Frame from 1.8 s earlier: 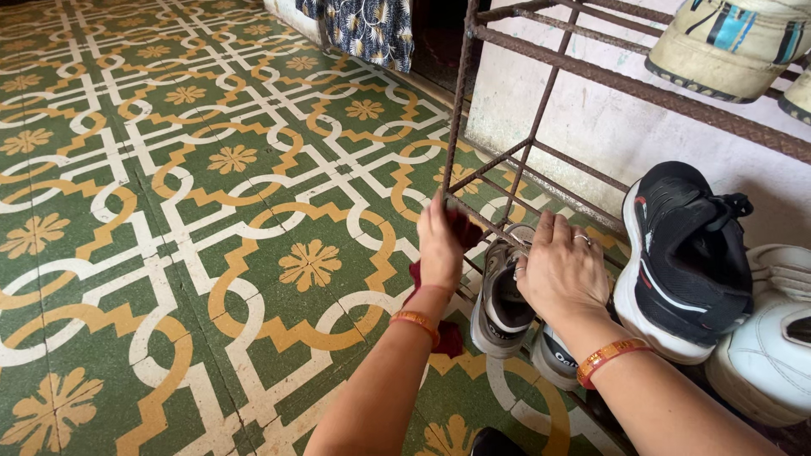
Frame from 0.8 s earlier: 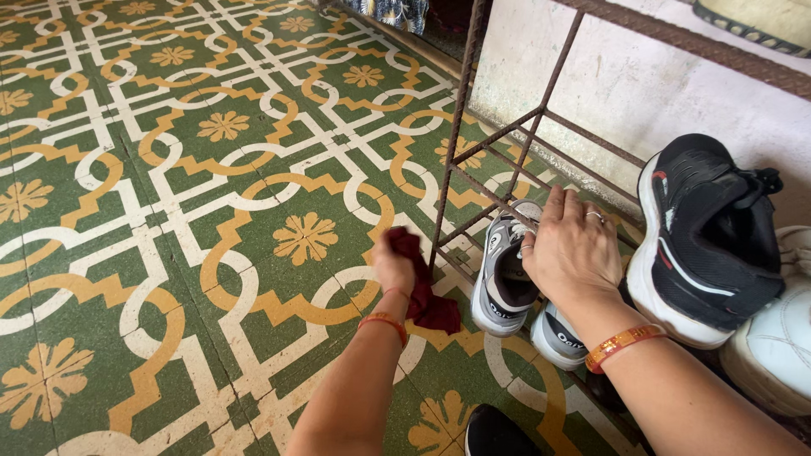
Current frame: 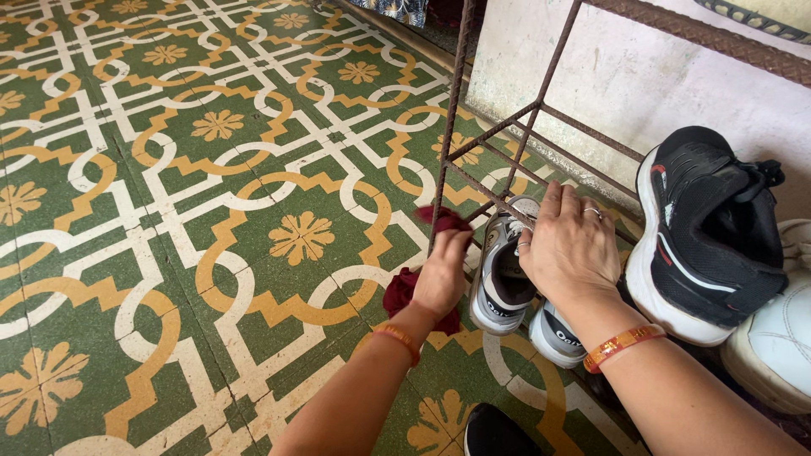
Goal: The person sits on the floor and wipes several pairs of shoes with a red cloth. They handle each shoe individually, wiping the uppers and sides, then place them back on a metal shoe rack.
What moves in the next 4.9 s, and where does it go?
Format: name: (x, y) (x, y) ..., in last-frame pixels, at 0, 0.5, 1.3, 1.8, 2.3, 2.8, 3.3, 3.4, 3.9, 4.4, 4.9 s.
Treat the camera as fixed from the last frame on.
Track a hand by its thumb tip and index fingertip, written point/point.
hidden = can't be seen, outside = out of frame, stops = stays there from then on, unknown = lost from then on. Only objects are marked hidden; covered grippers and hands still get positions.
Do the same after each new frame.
dark red cloth: (421, 279) (430, 275) (468, 292) outside hidden hidden hidden hidden hidden hidden hidden
right hand: (527, 231)/(560, 180) (527, 232)/(559, 183) (508, 362)/(520, 293) outside unknown

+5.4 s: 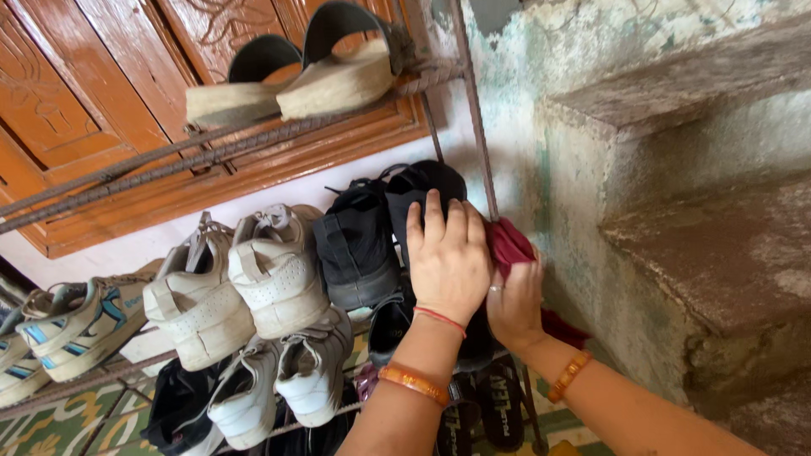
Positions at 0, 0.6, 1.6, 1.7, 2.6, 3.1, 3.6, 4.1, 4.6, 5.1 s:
dark red cloth: (511, 251) (513, 309) (512, 352) (511, 349) (547, 424) (266, 361) (200, 284) (81, 310) outside outside
left hand: (477, 231)/(463, 201) (468, 232)/(459, 208) (478, 331)/(473, 298) (474, 332)/(464, 300) (492, 346)/(472, 302) (229, 316)/(192, 273) (156, 158)/(159, 147) (119, 190)/(112, 163) (40, 226)/(40, 203) outside
right hand: (495, 269)/(498, 242) (505, 318)/(504, 294) (509, 359)/(521, 327) (509, 359)/(518, 330) (544, 415)/(545, 390) (304, 348)/(270, 262) (200, 189)/(182, 168) (198, 184)/(187, 168) (205, 193)/(198, 168) (208, 195)/(201, 170)

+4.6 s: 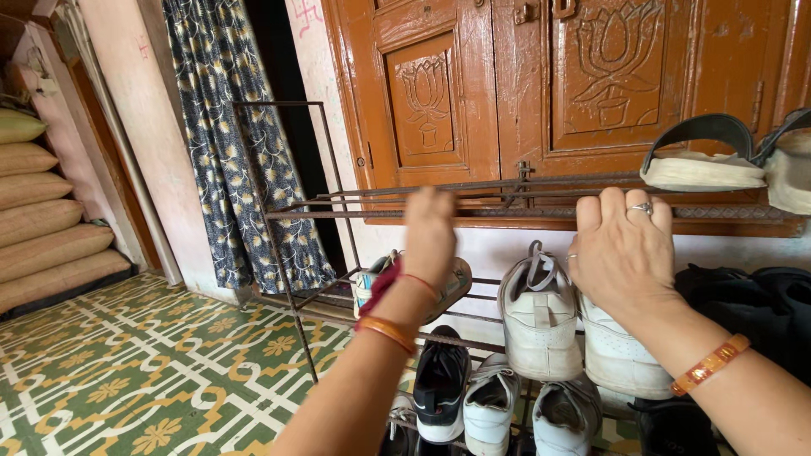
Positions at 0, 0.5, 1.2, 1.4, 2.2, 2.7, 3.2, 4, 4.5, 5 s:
dark red cloth: (383, 285) (344, 242) (378, 227) (407, 264) (399, 269) (339, 253) (412, 234) (392, 323) (407, 346) (391, 387)
beige sneaker with blue stripes: (367, 285) (367, 285) (367, 285) (367, 285) (367, 285) (367, 285) (367, 285) (367, 285) (383, 287) (384, 296)
beige sneaker with blue stripes: (444, 285) (444, 285) (444, 285) (444, 285) (444, 285) (444, 285) (444, 285) (444, 285) (441, 285) (429, 306)
left hand: (438, 217)/(448, 201) (424, 156)/(428, 152) (489, 187)/(489, 190) (429, 194)/(425, 194) (383, 194)/(380, 195) (310, 206)/(322, 191) (422, 257)/(425, 226) (384, 321)/(381, 316) (387, 317)/(376, 265) (372, 298)/(375, 293)
right hand: (579, 241)/(591, 220) (581, 243)/(593, 222) (577, 241)/(589, 219) (581, 243)/(594, 219) (579, 242)/(590, 223) (584, 240)/(596, 224) (580, 243)/(596, 228) (523, 257)/(536, 218) (423, 320)/(423, 286) (423, 339)/(428, 289)

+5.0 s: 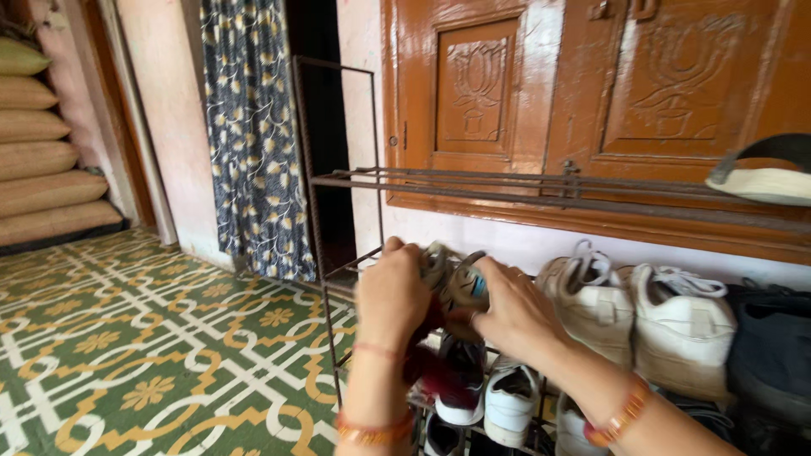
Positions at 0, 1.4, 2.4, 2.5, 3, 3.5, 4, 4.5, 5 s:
dark red cloth: (433, 361) (481, 320) (424, 297) (448, 293) (388, 280) (409, 297) (409, 280) (507, 267) (383, 256)
beige sneaker with blue stripes: (428, 270) (571, 155) stops
beige sneaker with blue stripes: (471, 285) (654, 164) stops
left hand: (421, 269)/(422, 265) (512, 248)/(501, 238) (485, 301)/(485, 296) (495, 303)/(508, 294) (422, 255)/(423, 257) (414, 263)/(402, 256) (435, 276)/(427, 278) (520, 280)/(534, 269) (434, 277)/(428, 262)
right hand: (469, 316)/(476, 267) (512, 365)/(507, 326) (500, 367)/(501, 316) (500, 374)/(499, 317) (501, 364)/(503, 319) (496, 360)/(501, 319) (494, 360)/(499, 317) (490, 355)/(494, 315) (492, 352)/(498, 316)

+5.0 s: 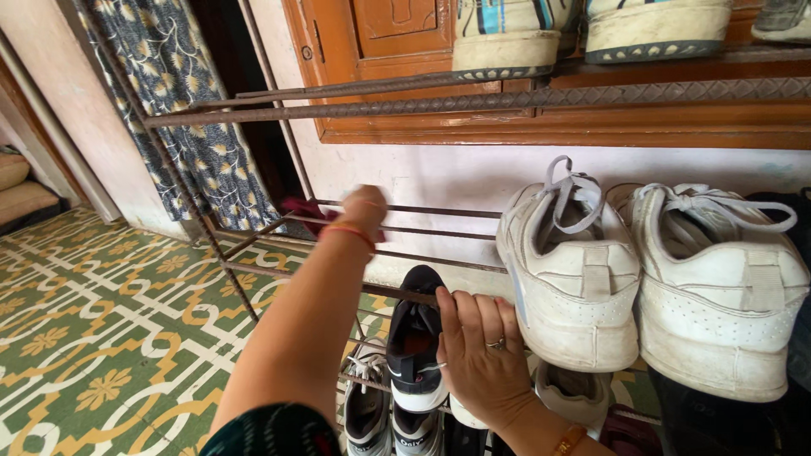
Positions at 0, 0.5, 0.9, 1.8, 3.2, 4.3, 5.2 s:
dark red cloth: (319, 218) (325, 242) (396, 252) (436, 430) outside outside outside
white lace-up sneaker: (570, 272) (570, 272) (570, 272) (570, 272) (476, 402) outside outside
left hand: (386, 232)/(378, 214) (330, 223)/(319, 225) (372, 258)/(372, 256) outside/(474, 445) outside (421, 441)/(401, 380) outside/(573, 440)
right hand: (445, 333)/(446, 287) (451, 340)/(446, 291) (453, 348)/(443, 296) outside/(484, 376) outside outside/(634, 433) outside

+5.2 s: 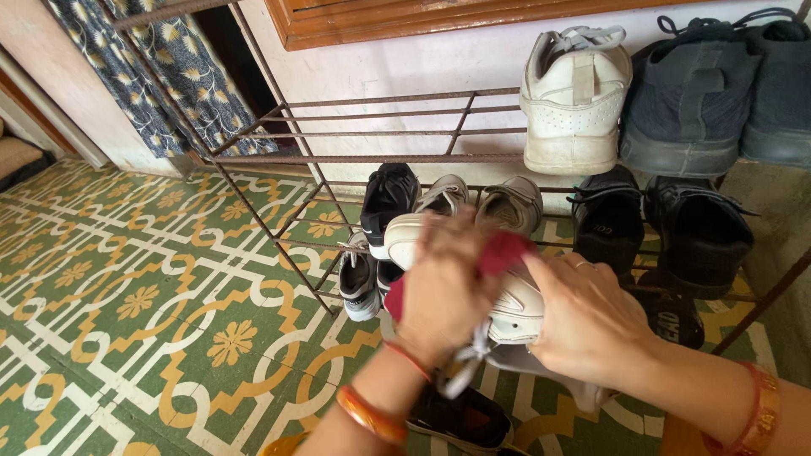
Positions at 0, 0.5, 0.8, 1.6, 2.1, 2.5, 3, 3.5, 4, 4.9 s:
dark red cloth: (482, 260) (424, 294) (448, 281) (504, 306) (429, 280) (452, 257) (440, 265) (465, 261) (498, 227) (462, 264)
white lace-up sneaker: (494, 291) (511, 307) (512, 312) (497, 326) (437, 303) (250, 282) (445, 363) (462, 357) (483, 368) (456, 329)
left hand: (486, 265)/(489, 227) (451, 236)/(443, 216) (469, 240)/(454, 225) (524, 282)/(476, 225) (359, 240)/(322, 231) (181, 246)/(148, 258) (373, 282)/(359, 286) (397, 268)/(371, 264) (431, 298)/(413, 283) (352, 237)/(347, 250)
right hand: (537, 327)/(514, 243) (557, 343)/(531, 215) (557, 340)/(520, 211) (549, 351)/(525, 230) (481, 314)/(492, 242) (505, 209)/(496, 193) (420, 261)/(432, 234) (445, 252)/(457, 224) (484, 211)/(495, 198) (446, 253)/(455, 240)

